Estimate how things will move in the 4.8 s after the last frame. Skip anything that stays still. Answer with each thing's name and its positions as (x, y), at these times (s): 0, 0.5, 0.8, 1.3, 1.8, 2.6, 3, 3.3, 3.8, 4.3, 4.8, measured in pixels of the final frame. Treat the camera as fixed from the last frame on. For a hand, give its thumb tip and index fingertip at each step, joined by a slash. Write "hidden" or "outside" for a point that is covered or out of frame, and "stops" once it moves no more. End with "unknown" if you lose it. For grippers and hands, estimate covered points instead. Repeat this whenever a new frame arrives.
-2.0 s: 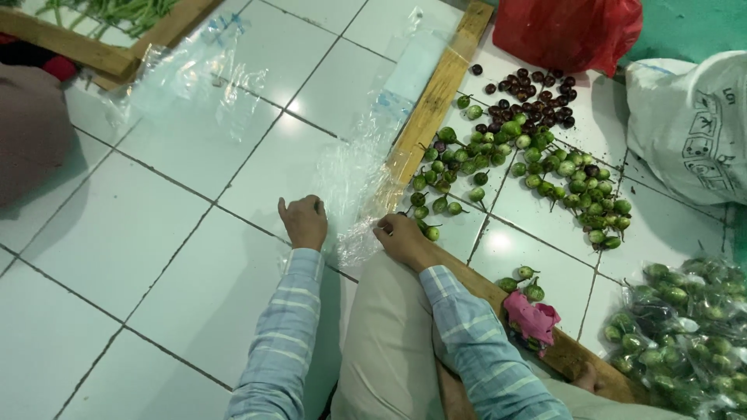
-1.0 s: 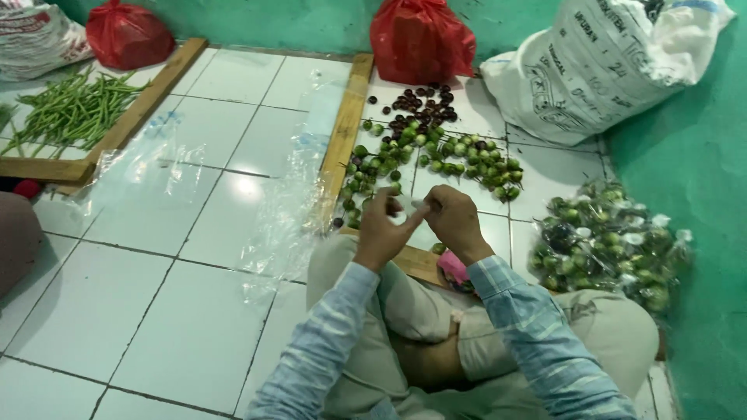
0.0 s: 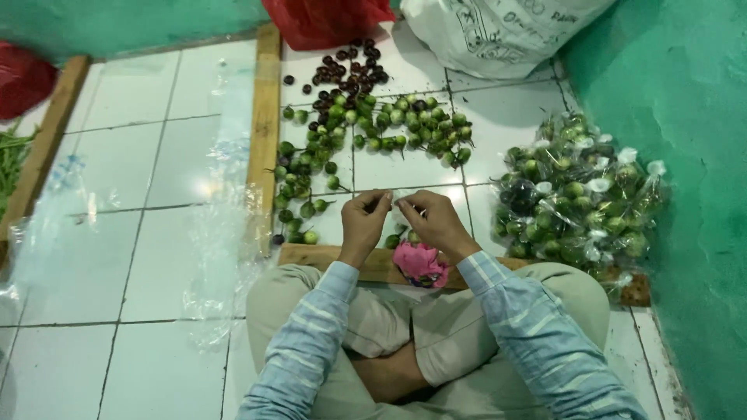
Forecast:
small clear plastic bag: (393, 199) (387, 179) (367, 171) (364, 178) (379, 184) (399, 184) (384, 204) (389, 214) (383, 216) (375, 208) (375, 209)
small round green eggplant: (414, 237) (414, 237) (414, 237) (420, 201) (399, 213) (402, 206) (388, 210) (389, 219) (385, 220) (376, 212) (375, 212)
small round green eggplant: (402, 228) (402, 228) (402, 228) (402, 228) hidden hidden hidden hidden hidden (404, 178) hidden
left hand: (390, 195)/(392, 195) (379, 186)/(382, 185) (358, 183)/(360, 177) (354, 184)/(357, 177) (379, 194)/(383, 187) (385, 198)/(392, 187) (377, 199)/(385, 189) (374, 200)/(384, 192) (374, 196)/(379, 193) (371, 190)/(372, 193) (368, 189)/(368, 194)
right hand: (403, 202)/(397, 205) (403, 194)/(403, 190) (389, 208)/(413, 205) (410, 209)/(414, 201) (395, 220)/(395, 200) (390, 220)/(405, 201) (406, 212)/(402, 188) (396, 210)/(391, 203) (412, 235)/(402, 224) (397, 184)/(407, 170) (396, 196)/(394, 188)

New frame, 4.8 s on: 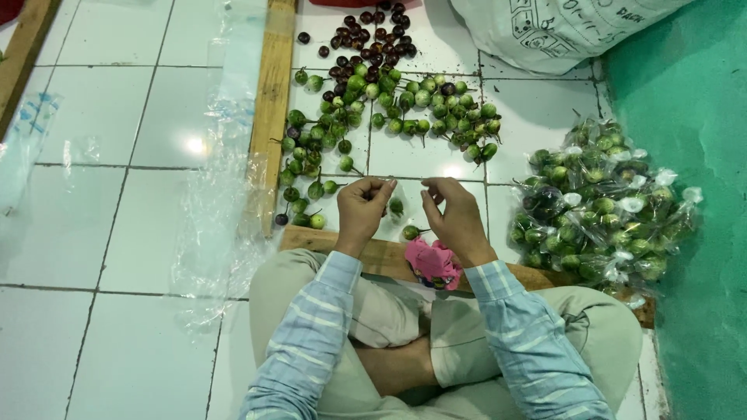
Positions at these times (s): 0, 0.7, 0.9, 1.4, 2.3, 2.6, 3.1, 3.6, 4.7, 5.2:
small clear plastic bag: (398, 204) (396, 203) (397, 203) (399, 205) (438, 234) (416, 250) (412, 252) (539, 300) (461, 237) (467, 234)
small round green eggplant: (410, 232) (430, 182) (418, 186) hidden hidden hidden hidden hidden hidden hidden
left hand: (393, 181)/(391, 186) (391, 181)/(391, 185) (395, 182)/(393, 186) (400, 183)/(398, 187) (435, 223)/(448, 227) (428, 237)/(434, 242) (418, 257)/(416, 256) (550, 274)/(558, 267) (451, 225)/(462, 222) (465, 225)/(466, 222)
right hand: (423, 193)/(422, 184) (426, 188)/(431, 176) (412, 197)/(419, 172) (409, 201)/(406, 194) (465, 188)/(474, 200) (464, 222)/(461, 185) (441, 238)/(428, 248) (492, 246)/(481, 235) (469, 236)/(463, 213) (482, 228)/(479, 208)

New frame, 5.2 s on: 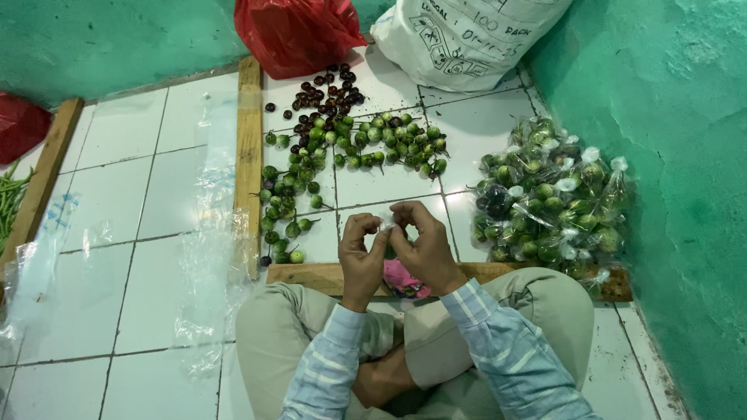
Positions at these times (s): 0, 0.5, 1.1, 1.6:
small clear plastic bag: (388, 233) (389, 243) (420, 221) (488, 190)
left hand: (387, 226)/(385, 224) (387, 224)/(387, 232) (413, 198)/(413, 204) (480, 171)/(479, 173)
right hand: (398, 226)/(391, 209) (397, 232)/(400, 213) (402, 230)/(409, 199) (482, 202)/(494, 182)

